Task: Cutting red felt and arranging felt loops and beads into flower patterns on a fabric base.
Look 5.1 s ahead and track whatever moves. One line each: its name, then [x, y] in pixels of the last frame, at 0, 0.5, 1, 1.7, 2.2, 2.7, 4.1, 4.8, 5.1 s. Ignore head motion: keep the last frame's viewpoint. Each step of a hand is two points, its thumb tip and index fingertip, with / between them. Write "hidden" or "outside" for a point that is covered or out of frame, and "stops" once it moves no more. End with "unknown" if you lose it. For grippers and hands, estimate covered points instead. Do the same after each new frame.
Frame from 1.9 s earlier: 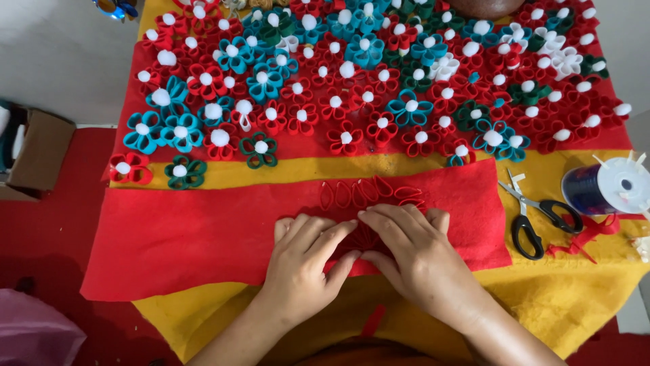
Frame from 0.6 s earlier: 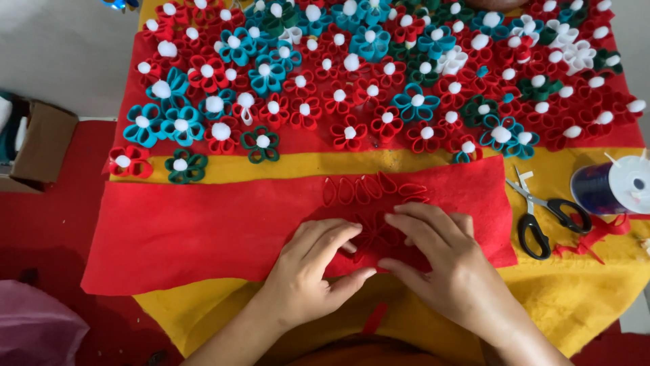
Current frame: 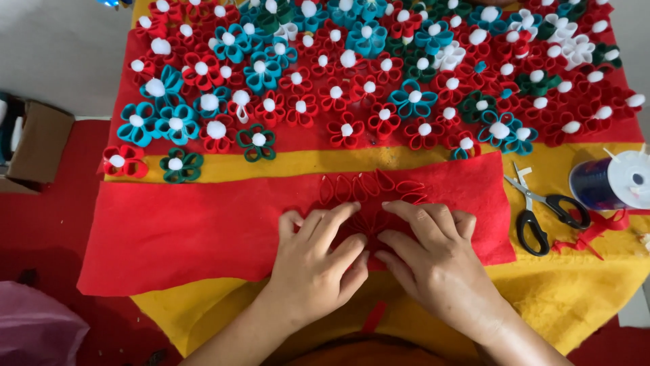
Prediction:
left hand: [360, 251]/[356, 244] [366, 253]/[364, 240] [356, 231]/[353, 226] [338, 245]/[347, 236] [350, 266]/[355, 253] [352, 260]/[352, 247] [339, 235]/[342, 228] [354, 246]/[362, 226] [350, 248]/[352, 244]
right hand: [380, 250]/[382, 239] [380, 253]/[381, 236] [407, 234]/[389, 219] [404, 242]/[397, 236] [398, 256]/[381, 241] [399, 255]/[384, 238] [396, 252]/[397, 236] [403, 242]/[397, 230] [389, 244]/[389, 238]

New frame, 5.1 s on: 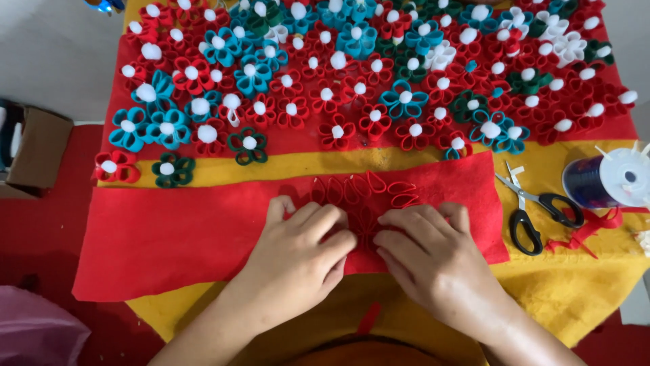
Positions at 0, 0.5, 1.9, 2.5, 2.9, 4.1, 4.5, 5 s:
left hand: [342, 251]/[344, 247] [360, 256]/[356, 247] [358, 266]/[339, 234] [370, 269]/[347, 222] [365, 265]/[347, 221] [378, 287]/[364, 222] [380, 289]/[367, 219] [386, 268]/[372, 230]
right hand: [381, 247]/[380, 240] [376, 258]/[379, 253] [395, 252]/[406, 228] [404, 232]/[408, 226] [411, 227]/[406, 224] [394, 213]/[378, 204] [399, 217]/[383, 219] [423, 220]/[406, 214]

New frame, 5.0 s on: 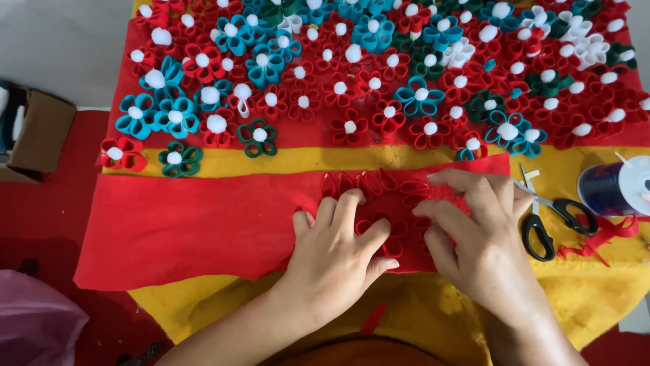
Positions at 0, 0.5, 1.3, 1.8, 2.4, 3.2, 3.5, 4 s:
left hand: [393, 268]/[382, 229] [401, 293]/[374, 227] [391, 302]/[362, 221] [393, 305]/[359, 226] [368, 257]/[359, 250] [356, 251]/[350, 260] [357, 246]/[348, 256] [360, 248]/[352, 248]
right hand: [435, 221]/[418, 214] [429, 218]/[409, 204] [395, 285]/[411, 222] [386, 280]/[410, 234] [397, 241]/[401, 245] [384, 238]/[391, 248] [388, 234]/[389, 245] [388, 233]/[389, 237]

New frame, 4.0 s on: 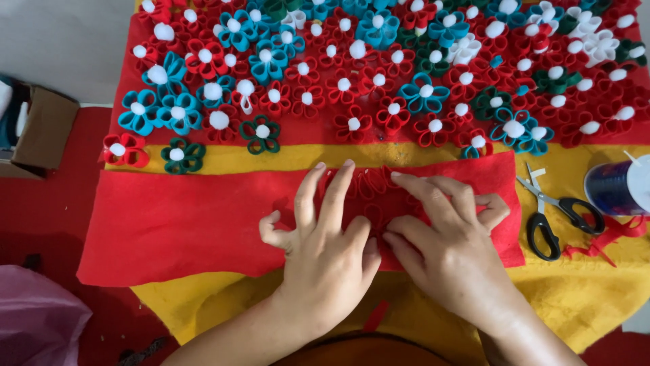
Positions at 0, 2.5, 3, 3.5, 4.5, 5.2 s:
small piece of white tape: [538, 172] [538, 172] [538, 172] [538, 172] hidden [391, 303]
left hand: [364, 244]/[356, 244] [82, 149]/[114, 198] [130, 161]/[58, 139] [154, 158]/[86, 118] [188, 171]/[142, 134] [379, 302]/[383, 287]

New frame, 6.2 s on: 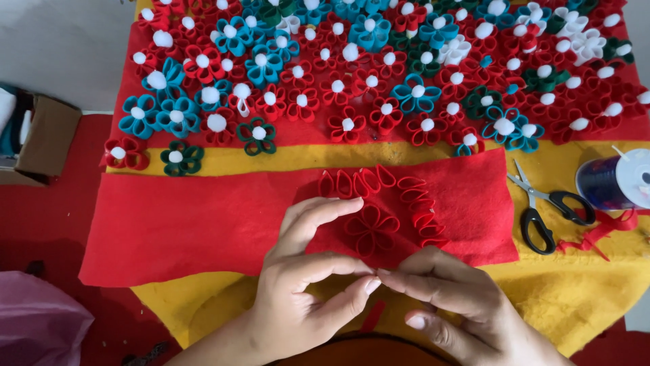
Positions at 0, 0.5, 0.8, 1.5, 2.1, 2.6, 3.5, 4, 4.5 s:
small piece of white tape: [376, 272] [393, 292] [396, 292] [405, 302] [403, 294] [405, 286] [410, 284] [404, 279] [397, 273]
left hand: [375, 276]/[372, 274] [384, 294]/[383, 289] [387, 294]/[387, 289] [395, 304]/[394, 298] [392, 297]/[393, 293] [397, 296]/[399, 291] [401, 289]/[404, 278] [395, 279]/[396, 274] [387, 279]/[385, 272]
right hand: [412, 322]/[379, 273] [410, 295]/[402, 284] [407, 299]/[400, 289] [414, 310]/[412, 297] [411, 296]/[412, 293] [413, 288]/[413, 289] [414, 285]/[416, 288] [414, 288]/[417, 283] [436, 280]/[436, 267]

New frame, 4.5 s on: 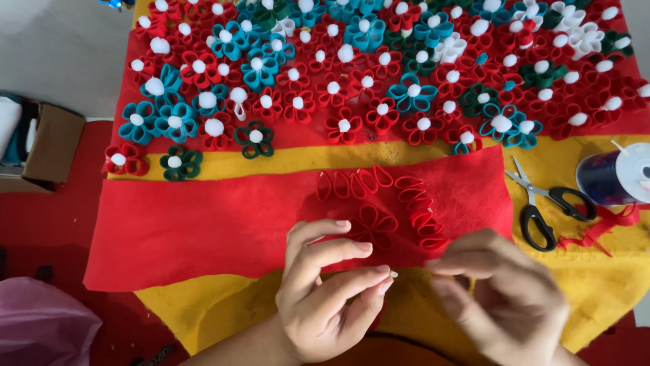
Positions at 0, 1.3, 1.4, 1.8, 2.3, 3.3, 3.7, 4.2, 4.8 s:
small piece of white tape: [393, 273] [402, 268] [403, 268] [388, 238] [369, 230] stops
left hand: [383, 280]/[381, 273] [393, 269]/[390, 273] [394, 269]/[388, 277] [361, 256]/[358, 247] [351, 239]/[350, 243] [363, 247]/[364, 244] [365, 246]/[363, 243] [364, 247]/[360, 251] [370, 253]/[368, 238]
right hand: [433, 280]/[433, 267] [414, 273]/[410, 267] [414, 272]/[410, 268] [395, 237]/[395, 237] [378, 227]/[376, 228] [384, 235]/[379, 232] [400, 236]/[385, 230] [388, 243]/[374, 234] [393, 239]/[374, 233]

